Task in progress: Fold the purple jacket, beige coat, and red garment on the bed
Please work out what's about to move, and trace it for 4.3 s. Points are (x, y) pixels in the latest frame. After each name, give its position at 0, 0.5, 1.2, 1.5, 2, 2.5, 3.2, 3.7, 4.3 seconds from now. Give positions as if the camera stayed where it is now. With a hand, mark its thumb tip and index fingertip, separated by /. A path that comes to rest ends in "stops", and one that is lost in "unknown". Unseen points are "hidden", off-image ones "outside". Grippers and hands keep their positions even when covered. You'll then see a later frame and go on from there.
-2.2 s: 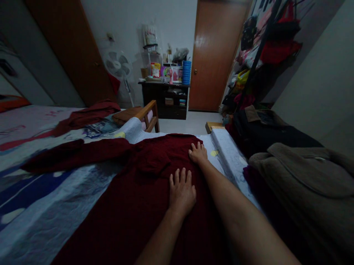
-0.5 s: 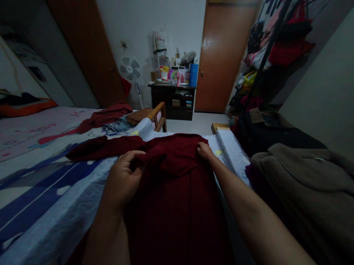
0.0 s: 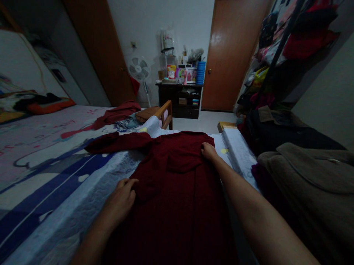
dark red long-sleeved garment: (174, 185) (175, 182) (176, 184) (172, 187) (170, 197) (171, 198) (172, 202) (172, 201) (171, 198)
left hand: (133, 192)/(138, 182) (144, 184)/(128, 167) (132, 172)/(131, 167) (164, 216)/(175, 207) outside/(222, 260) (186, 185)/(187, 173) (208, 226)/(215, 214) (218, 259)/(217, 228) (188, 186)/(191, 176)
right hand: (202, 149)/(201, 146) (199, 150)/(200, 143) (198, 150)/(199, 143) (208, 148)/(205, 150) (216, 194)/(219, 184) (225, 246)/(225, 212) outside/(222, 238) outside/(223, 243) outside/(225, 244)

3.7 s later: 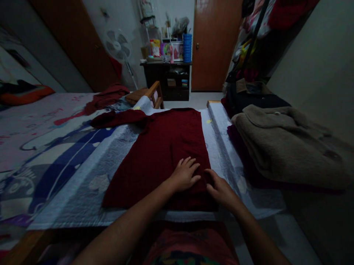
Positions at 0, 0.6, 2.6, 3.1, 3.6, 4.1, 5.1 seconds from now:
left hand: (200, 177)/(200, 165) (180, 146)/(182, 140) (183, 128)/(183, 127) (184, 128)/(184, 129) (185, 129)/(186, 128) (186, 131)/(183, 133) (189, 133)/(192, 129)
right hand: (207, 185)/(204, 171) (205, 188)/(205, 172) (194, 134)/(193, 127) (192, 136)/(192, 129) stops

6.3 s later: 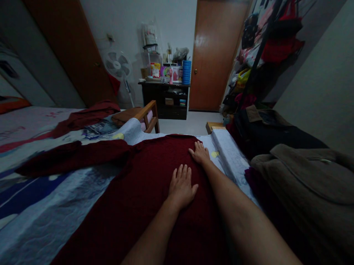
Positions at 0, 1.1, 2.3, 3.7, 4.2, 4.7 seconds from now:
dark red long-sleeved garment: (157, 187) (154, 189) (156, 191) (155, 215) (154, 217) (156, 222)
right hand: (189, 149)/(195, 142) (194, 145)/(198, 139) (192, 153)/(195, 146) (207, 230)/(208, 203) outside/(193, 239) outside/(196, 264)

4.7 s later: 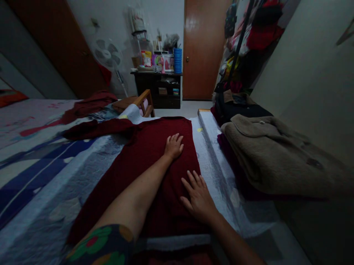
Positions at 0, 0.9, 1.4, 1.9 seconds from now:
left hand: (183, 145)/(183, 137) (180, 185)/(180, 169) (182, 197)/(183, 184) (182, 206)/(179, 184)
right hand: (182, 199)/(181, 180) (184, 202)/(182, 184) (190, 197)/(186, 190) (184, 200)/(182, 182)

